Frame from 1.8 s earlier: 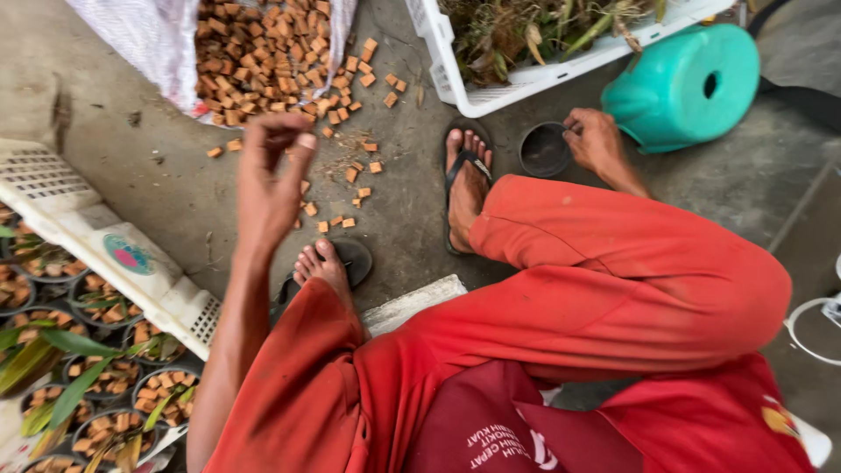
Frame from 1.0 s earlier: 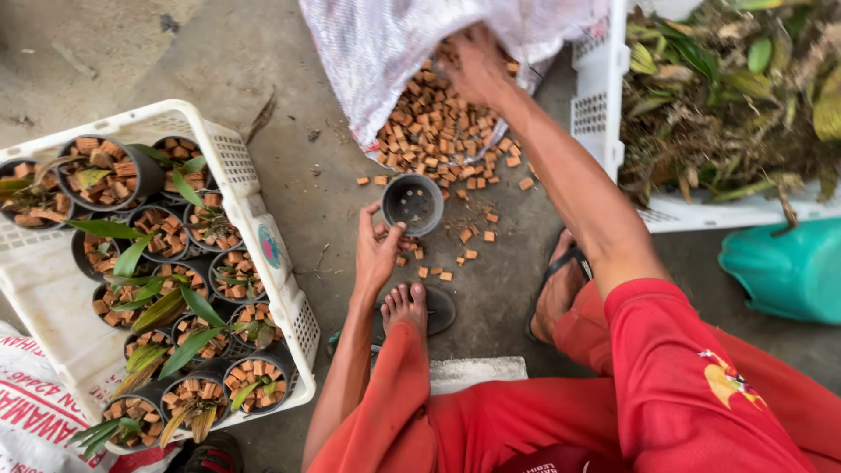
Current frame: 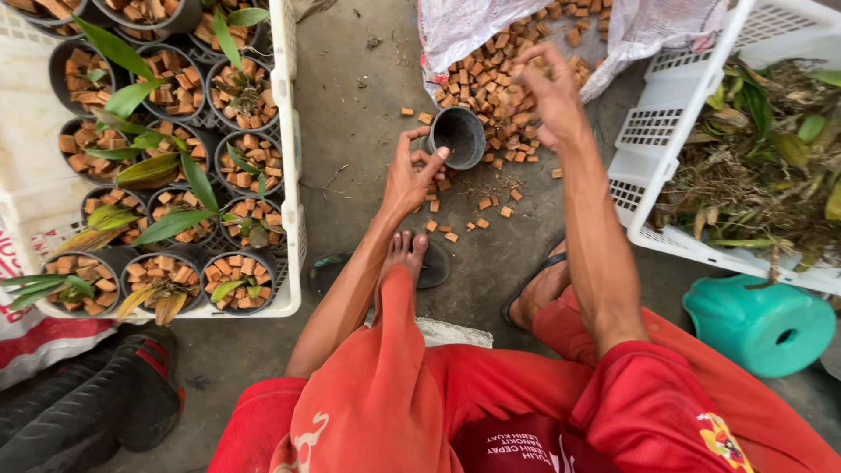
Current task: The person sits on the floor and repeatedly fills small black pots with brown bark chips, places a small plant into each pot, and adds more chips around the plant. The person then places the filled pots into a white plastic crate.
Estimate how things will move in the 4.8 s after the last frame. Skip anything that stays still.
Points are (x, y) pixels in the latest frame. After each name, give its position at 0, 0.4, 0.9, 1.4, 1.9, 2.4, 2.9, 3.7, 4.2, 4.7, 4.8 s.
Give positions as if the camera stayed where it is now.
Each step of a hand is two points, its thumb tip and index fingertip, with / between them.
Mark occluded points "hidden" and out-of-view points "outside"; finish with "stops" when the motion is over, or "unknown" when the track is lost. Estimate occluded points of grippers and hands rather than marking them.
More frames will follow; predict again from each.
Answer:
small black plastic pot: (456, 138) (451, 139) (375, 180) (384, 171) (385, 162) (430, 165) (445, 154) (460, 168) (467, 154) stops
handful of brown bark chips: (523, 89) (446, 137) (372, 182) (383, 172) (387, 163) (429, 166) (440, 167) (459, 169) (464, 165) stops
left hand: (443, 153)/(426, 133) (439, 156)/(428, 140) (361, 199)/(347, 185) (369, 194)/(353, 180) (374, 187)/(357, 174) (411, 181)/(397, 165) (436, 185)/(419, 169) (445, 182)/(426, 170) (449, 178)/(432, 161) (463, 173)/(438, 153) (466, 174)/(439, 153)
right hand: (513, 75)/(518, 69) (450, 140)/(444, 140) (435, 160)/(427, 142) (427, 180)/(404, 152) (448, 178)/(451, 155) (490, 163)/(494, 144) (450, 165)/(451, 161) (522, 143)/(526, 141) (460, 165)/(457, 151) (737, 74)/(764, 64) (711, 80)/(741, 66)

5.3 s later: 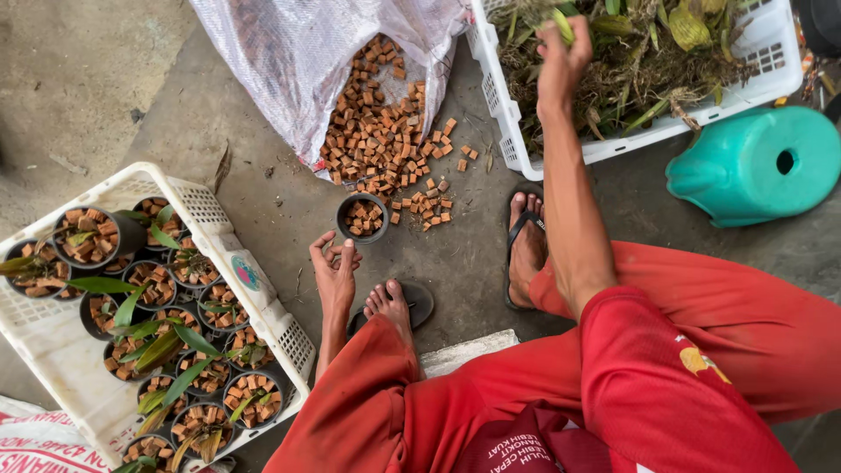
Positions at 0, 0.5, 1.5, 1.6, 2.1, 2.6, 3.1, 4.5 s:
small green plant with roots: (547, 21) (383, 173) (351, 239) (353, 237) (353, 238) (351, 235) (347, 243) (357, 232)
handful of brown bark chips: hidden hidden hidden hidden hidden (376, 157) (358, 225) (358, 218)
left hand: (348, 241)/(333, 235) (342, 247)/(324, 228) (370, 250)/(337, 219) (371, 250)/(340, 217) (367, 253)/(341, 221) (363, 252)/(339, 227) (362, 257)/(337, 233) (372, 250)/(340, 217)
right hand: (549, 23)/(547, 28) (422, 174)/(424, 169) (391, 182)/(397, 174) (382, 170)/(388, 149) (369, 187)/(371, 149) (370, 167)/(369, 160) (357, 235)/(348, 225) (401, 205)/(386, 169)

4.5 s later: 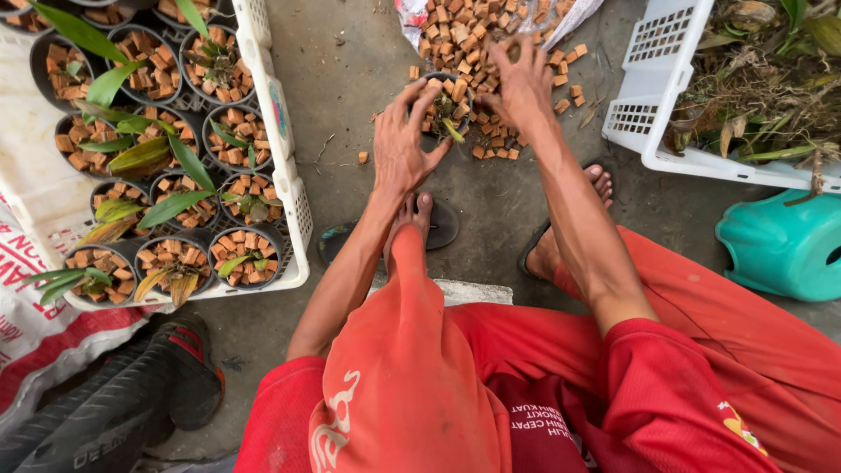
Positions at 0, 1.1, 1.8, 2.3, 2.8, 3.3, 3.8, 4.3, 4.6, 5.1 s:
small black plastic pot: (443, 105) (443, 116) (455, 110) (456, 118) (460, 115) stops
small green plant with roots: (445, 112) (442, 122) (457, 115) (457, 119) (463, 116) (458, 112) (466, 116) stops
left hand: (449, 141)/(439, 84) (444, 141)/(430, 91) (449, 125)/(446, 105) (454, 125)/(443, 114) (459, 131)/(446, 126) (458, 123)/(442, 120) (460, 128)/(446, 121) stops
right hand: (488, 99)/(495, 44) (471, 138)/(461, 103) (476, 156)/(473, 110) (496, 148)/(513, 120) (473, 155)/(481, 135) (479, 128)/(493, 98) (475, 141)/(491, 114) (466, 148)/(481, 127) (454, 149)/(482, 118) (455, 157)/(471, 135)

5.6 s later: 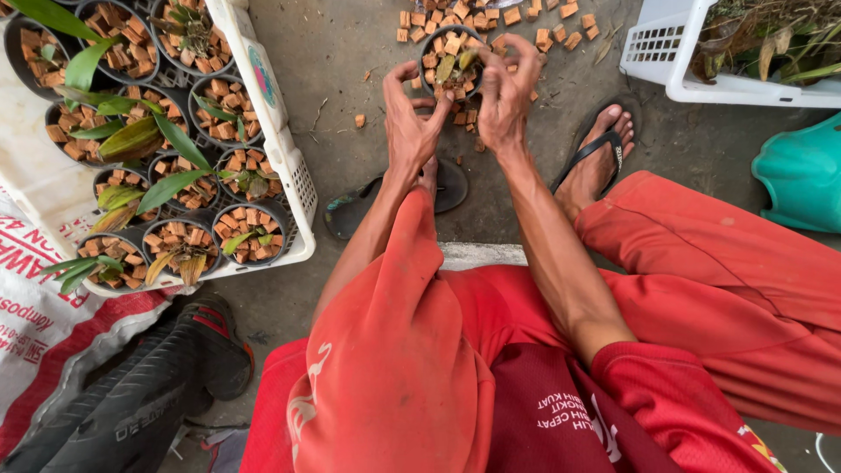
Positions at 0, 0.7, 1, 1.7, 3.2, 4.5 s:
small black plastic pot: (453, 63) (440, 57) stops
small green plant with roots: (455, 68) (443, 58) (444, 66) (435, 68) (437, 64) (445, 59)
left hand: (449, 96)/(412, 66) (411, 63)/(406, 42) (412, 60)/(416, 20) (441, 94)/(428, 42) (411, 37)/(407, 28) (422, 72)/(402, 38)
right hand: (491, 77)/(479, 58) (486, 85)/(506, 67) (473, 97)/(477, 83) (455, 27)/(448, 18) (458, 36)/(473, 34) (471, 82)/(479, 81)

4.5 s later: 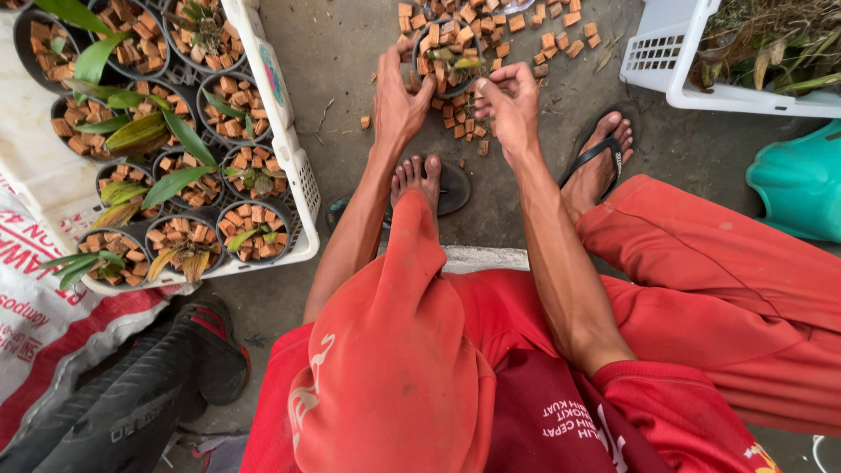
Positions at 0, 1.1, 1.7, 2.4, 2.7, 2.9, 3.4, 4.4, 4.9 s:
small black plastic pot: (448, 58) (448, 52) (442, 51) (439, 53) (434, 58) (436, 56) (437, 48) (304, 67) outside
small green plant with roots: (455, 60) (453, 54) (442, 55) (438, 62) (435, 63) (435, 62) (438, 56) (304, 76) outside
left hand: (431, 73)/(412, 38) (435, 73)/(407, 39) (421, 51)/(405, 35) (404, 15)/(405, 17) (416, 15)/(409, 13) (421, 18)/(413, 13) (417, 40)/(411, 34) (286, 120)/(258, 83) outside
right hand: (479, 84)/(488, 83) (489, 68)/(494, 76) (473, 121)/(480, 104) (441, 5)/(447, 9) (438, 15)/(457, 10) (447, 28)/(468, 25) (463, 28)/(473, 21) (428, 17)/(423, 14) (652, 56)/(675, 28)

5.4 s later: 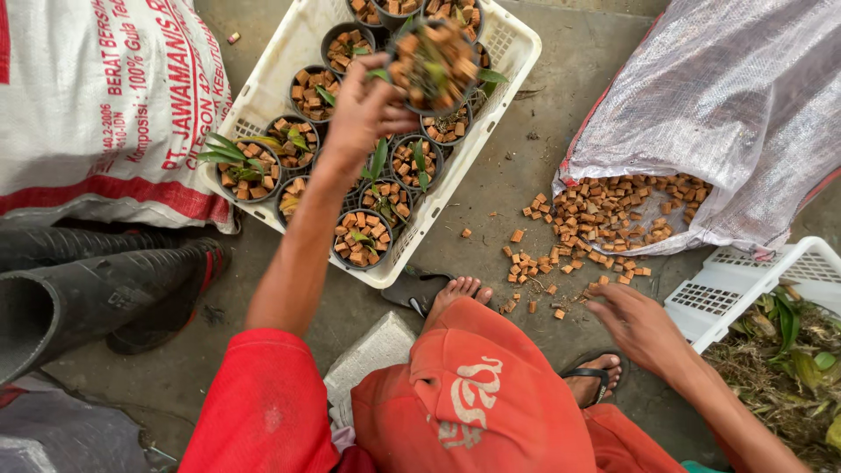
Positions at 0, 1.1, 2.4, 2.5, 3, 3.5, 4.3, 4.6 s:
small black plastic pot: (432, 67) (410, 79) (517, 139) (516, 129) (543, 64) (561, 52) (486, 44) (478, 58)
small green plant with roots: (430, 68) (411, 77) (517, 144) (518, 133) (552, 69) (561, 60) (487, 47) (480, 63)
left hand: (395, 81)/(391, 61) (390, 97)/(380, 91) (487, 136)/(485, 123) (486, 124)/(485, 111) (457, 46)/(446, 63) (474, 67)/(472, 85) (445, 37)/(445, 79) (434, 27)/(446, 56)
right hand: (594, 309)/(594, 295) (595, 329)/(596, 310) (548, 140)/(540, 145) (541, 130)/(533, 132) (573, 72)/(563, 57) (595, 64)/(590, 45) (515, 48)/(508, 39) (510, 55)/(503, 42)

